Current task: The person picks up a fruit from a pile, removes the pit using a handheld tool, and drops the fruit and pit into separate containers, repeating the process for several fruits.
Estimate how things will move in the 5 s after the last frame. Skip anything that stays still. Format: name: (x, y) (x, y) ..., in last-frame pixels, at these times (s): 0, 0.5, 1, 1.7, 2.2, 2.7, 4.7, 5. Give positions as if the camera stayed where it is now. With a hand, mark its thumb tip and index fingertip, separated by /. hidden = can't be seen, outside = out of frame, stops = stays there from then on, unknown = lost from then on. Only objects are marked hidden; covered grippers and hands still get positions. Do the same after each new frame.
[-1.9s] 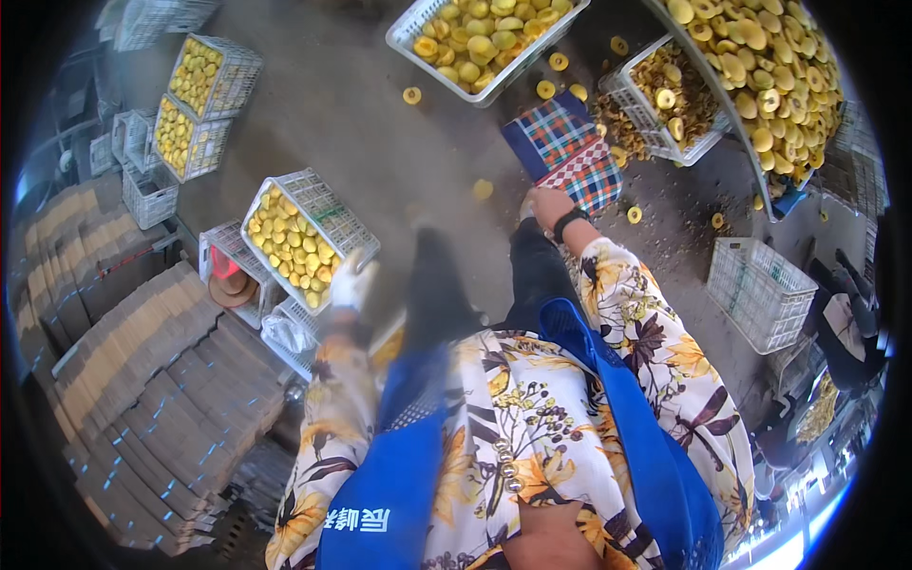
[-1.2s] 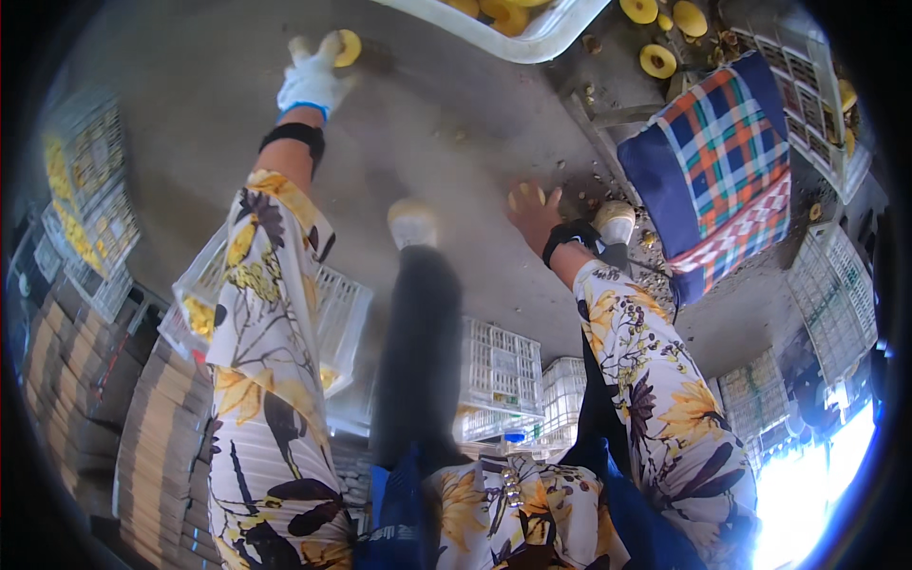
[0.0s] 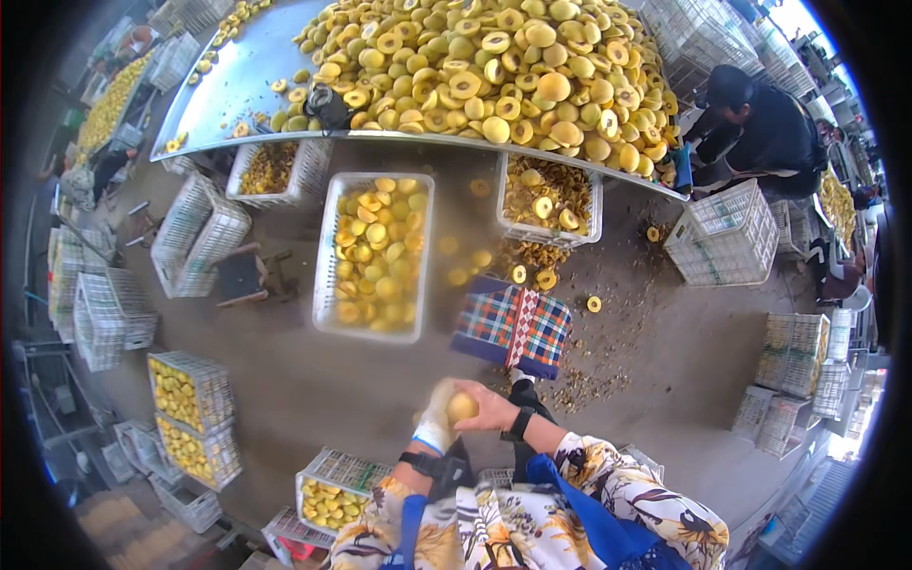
yellow peach half: (462, 409) (453, 268) hidden hidden hidden hidden hidden hidden
yellow peach half: (462, 409) (457, 268) hidden hidden hidden hidden hidden hidden
yellow peach half: (457, 276) (457, 276) (457, 276) (457, 276) (456, 277) hidden (593, 153) (460, 122)
yellow peach half: (482, 258) (482, 258) (482, 258) (482, 258) (482, 258) (481, 254) (595, 150) (457, 123)
yellow peach half: (546, 278) (546, 278) (546, 278) (546, 278) (549, 280) (517, 287) hidden hidden
left hand: (444, 381)/(455, 383) (430, 251)/(463, 256) (366, 107)/(384, 120) (445, 293)/(446, 276) (456, 287)/(466, 280) (476, 269)/(488, 260) (592, 141)/(584, 137) (472, 119)/(450, 112)
right hand: (456, 425)/(454, 378) (453, 271)/(448, 263) (500, 92)/(502, 98) (569, 291)/(563, 279) (558, 291)/(545, 281) (519, 301)/(513, 278) (679, 191)/(683, 176) (625, 294)/(624, 285)

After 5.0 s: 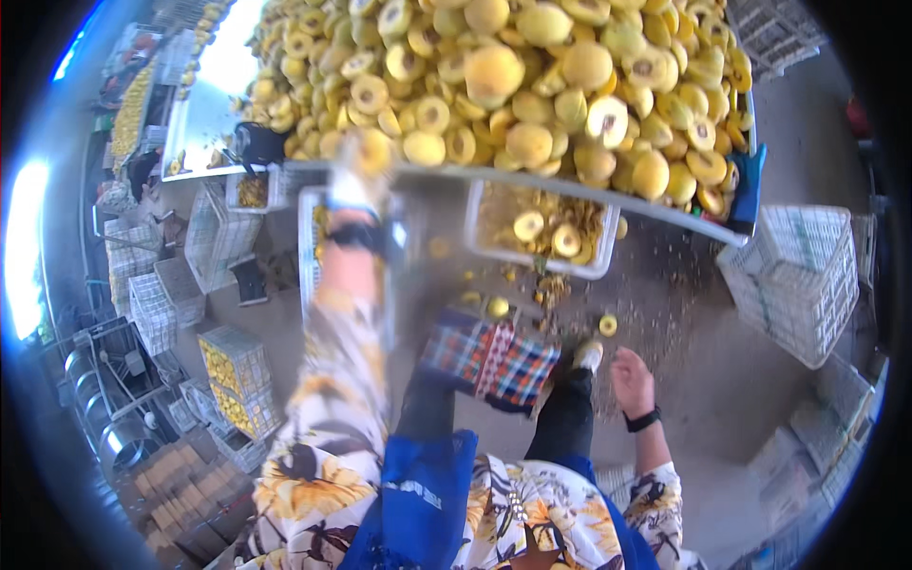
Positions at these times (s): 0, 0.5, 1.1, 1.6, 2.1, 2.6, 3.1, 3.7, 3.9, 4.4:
yellow peach half with pit: (440, 248) (440, 248) (440, 248) (440, 248) (446, 252) (479, 227) (457, 268) hidden hidden hidden
yellow peach half: (470, 299) (470, 299) (463, 296) (448, 270) (446, 253) (483, 238) (463, 276) hidden hidden hidden
pale yellow peach half: (497, 306) (497, 306) (489, 303) (496, 296) (512, 279) (511, 220) (487, 255) hidden hidden hidden
left hand: (389, 140)/(367, 130) (428, 240)/(422, 234) (457, 302)/(470, 292) (448, 275)/(449, 260) (447, 260)/(447, 245) (487, 234)/(494, 223) (464, 264)/(476, 245) (248, 127)/(266, 119) (436, 204)/(435, 193) (517, 189)/(528, 161)
right hand: (614, 361)/(618, 347) (592, 346)/(595, 338) (505, 325)/(493, 305) (508, 305)/(503, 292) (523, 305)/(539, 270) (519, 229)/(519, 220) (492, 272)/(499, 239) (279, 245)/(283, 227) (485, 345)/(487, 332) (546, 238)/(573, 218)

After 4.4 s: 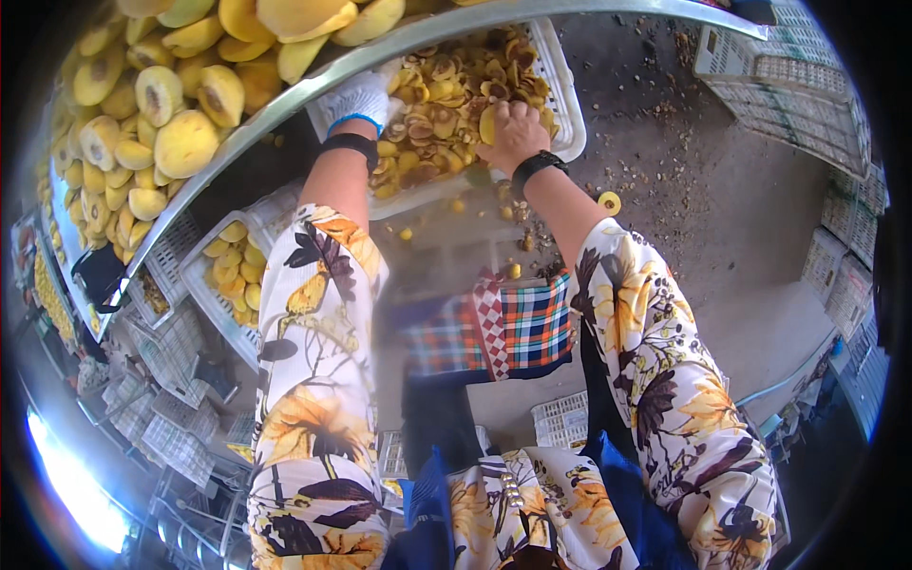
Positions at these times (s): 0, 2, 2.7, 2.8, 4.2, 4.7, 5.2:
small yellow peach half: (608, 204) (608, 204) (604, 191) (605, 184) (433, 365) hidden hidden
round yellow peach half: hidden (555, 77) (555, 77) (555, 77) (452, 348) hidden hidden
left hand: (400, 104)/(395, 60) (61, 190)/(57, 201) (556, 232)/(545, 222) (556, 209)/(548, 209) (401, 347)/(437, 306) (64, 298)/(87, 242) (455, 349)/(459, 334)
right hand: (478, 145)/(501, 99) (566, 232)/(577, 209) (598, 199)/(607, 181) (596, 191)/(605, 174) (449, 392)/(427, 326) (286, 287)/(244, 249) (357, 169)/(343, 144)

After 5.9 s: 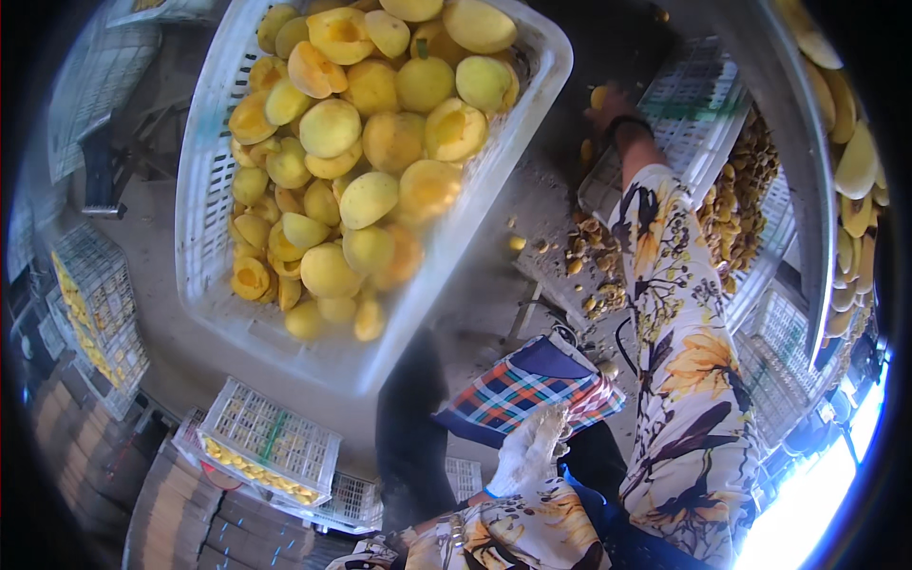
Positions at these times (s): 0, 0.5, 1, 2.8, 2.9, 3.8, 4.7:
yellow peach half with pit: (600, 98) (563, 140) (796, 406) hidden hidden hidden hidden
left hand: (556, 412)/(559, 404) (550, 396)/(556, 389) (519, 379)/(521, 373) (645, 95)/(640, 116) (708, 120)/(694, 139) (708, 176)/(683, 132) (749, 171)/(725, 202)
right hand: (590, 108)/(610, 75) (561, 137)/(571, 105) (692, 369)/(782, 312) (793, 339)/(787, 354) (797, 333)/(791, 347) (801, 336)/(796, 352) (793, 345)/(790, 356)

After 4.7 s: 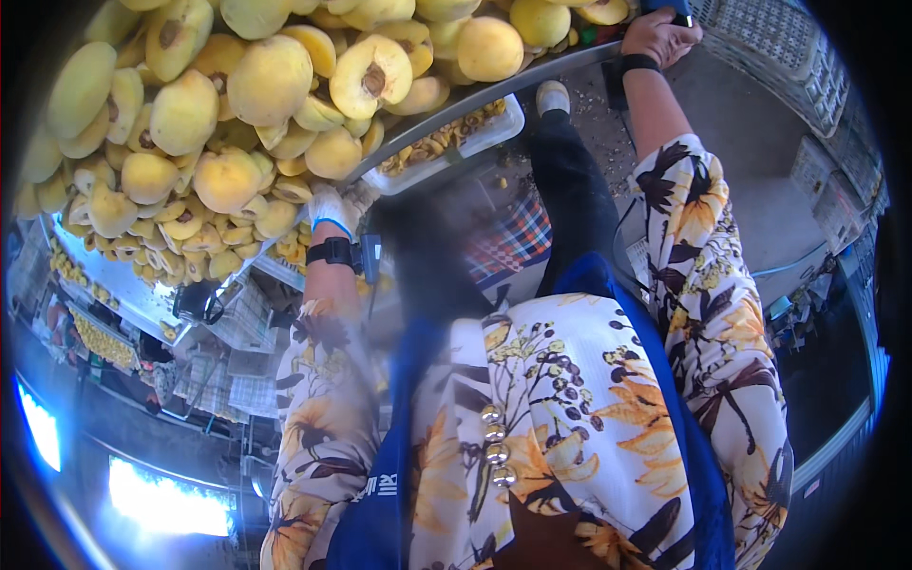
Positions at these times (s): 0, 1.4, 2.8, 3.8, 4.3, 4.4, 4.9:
left hand: (320, 170)/(344, 170) (354, 332)/(353, 322) (340, 270)/(335, 270) (265, 229)/(254, 233) (263, 225)/(246, 231) (261, 229)/(247, 232) (253, 247)/(236, 254)
right hand: (671, 12)/(696, 22) outside (377, 205)/(365, 203) (383, 216)/(374, 215) (380, 221)/(372, 221) (380, 221)/(372, 220) (368, 239)/(358, 238)

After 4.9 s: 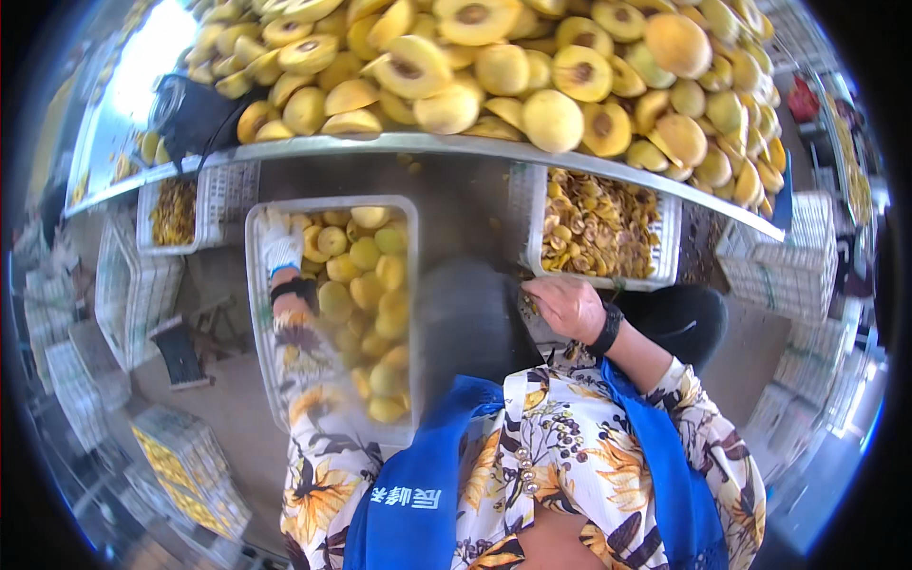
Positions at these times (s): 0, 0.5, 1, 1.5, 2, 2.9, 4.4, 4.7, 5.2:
yellow peach half: hidden hidden hidden hidden hidden (642, 136) (657, 135) (677, 161) (776, 88)
left hand: (294, 216)/(271, 198) (580, 176)/(594, 125) (666, 173)/(692, 128) (659, 153)/(679, 112) (674, 171)/(695, 126) (650, 134)/(645, 100) (594, 144)/(594, 104) (609, 150)/(618, 93) (621, 146)/(617, 95)
right hand: (541, 297)/(532, 286) (707, 180)/(714, 172) (738, 174)/(744, 168) (694, 162)/(709, 160) (807, 166)/(824, 166) (646, 152)/(673, 124) (664, 152)/(658, 127) (687, 173)/(679, 146) (777, 93)/(783, 92)

